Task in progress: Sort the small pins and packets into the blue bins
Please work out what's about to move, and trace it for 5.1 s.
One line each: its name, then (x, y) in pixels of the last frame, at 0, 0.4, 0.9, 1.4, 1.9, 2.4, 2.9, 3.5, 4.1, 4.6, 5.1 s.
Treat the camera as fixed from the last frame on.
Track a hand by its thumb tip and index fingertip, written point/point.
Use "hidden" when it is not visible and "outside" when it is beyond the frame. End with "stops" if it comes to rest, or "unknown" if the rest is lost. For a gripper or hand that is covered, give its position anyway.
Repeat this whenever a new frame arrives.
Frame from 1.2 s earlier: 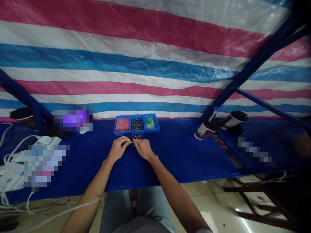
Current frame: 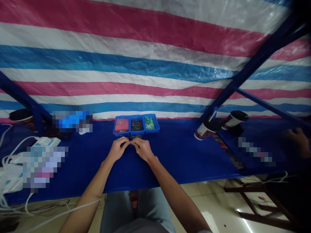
small black pin: (132, 142) (132, 143) (133, 143) (142, 129) hidden hidden hidden hidden hidden hidden hidden
small black pin: hidden hidden hidden hidden hidden (141, 140) (133, 143) stops
left hand: (130, 142)/(130, 144) (130, 142)/(130, 144) (131, 142)/(131, 144) (125, 138)/(126, 141) (126, 139)/(126, 139) (129, 141)/(130, 141) (131, 144)/(132, 146) stops
right hand: (133, 143)/(129, 143) (132, 142)/(130, 143) (133, 141)/(135, 147) (143, 128)/(141, 128) (143, 139)/(142, 140) (142, 140)/(141, 141) (134, 144)/(132, 144) (134, 144)/(131, 144) (134, 143)/(132, 143) stops

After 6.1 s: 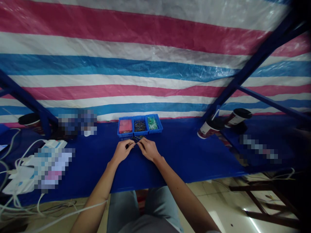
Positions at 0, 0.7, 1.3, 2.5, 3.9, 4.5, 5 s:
small black pin: (137, 143) (137, 143) (138, 144) (138, 142) (146, 128) hidden hidden
small black pin: hidden hidden hidden hidden hidden (145, 139) (139, 143)
right hand: (138, 144)/(139, 145) (139, 143)/(138, 145) (138, 144)/(138, 143) (139, 142)/(141, 146) (148, 128)/(146, 128) (146, 140)/(145, 140) (141, 142)/(139, 143)

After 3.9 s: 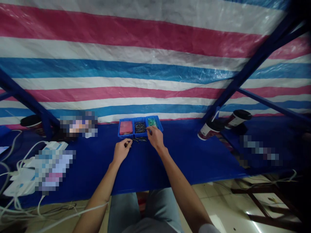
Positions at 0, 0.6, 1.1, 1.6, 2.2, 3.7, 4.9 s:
small black pin: hidden (146, 140) (140, 144) stops
left hand: (132, 141)/(133, 141) (132, 142)/(133, 142) (137, 146)/(138, 144) (136, 145)/(136, 146) stops
right hand: (149, 129)/(147, 129) (147, 141)/(146, 142) (141, 143)/(139, 144) (138, 145)/(136, 145) (138, 145)/(137, 146) (140, 143)/(140, 146) (140, 142)/(139, 144)

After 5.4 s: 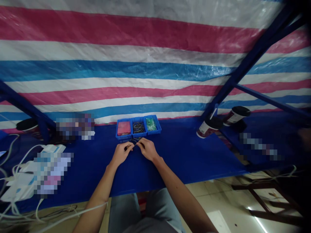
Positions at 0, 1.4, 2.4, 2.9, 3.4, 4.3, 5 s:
small black pin: hidden hidden (142, 143) (137, 147) stops
right hand: (138, 143)/(138, 146) (148, 141)/(147, 140) (144, 142)/(143, 143) (139, 146)/(138, 147) (138, 147)/(136, 148) (137, 148)/(137, 147) (138, 147)/(139, 151)

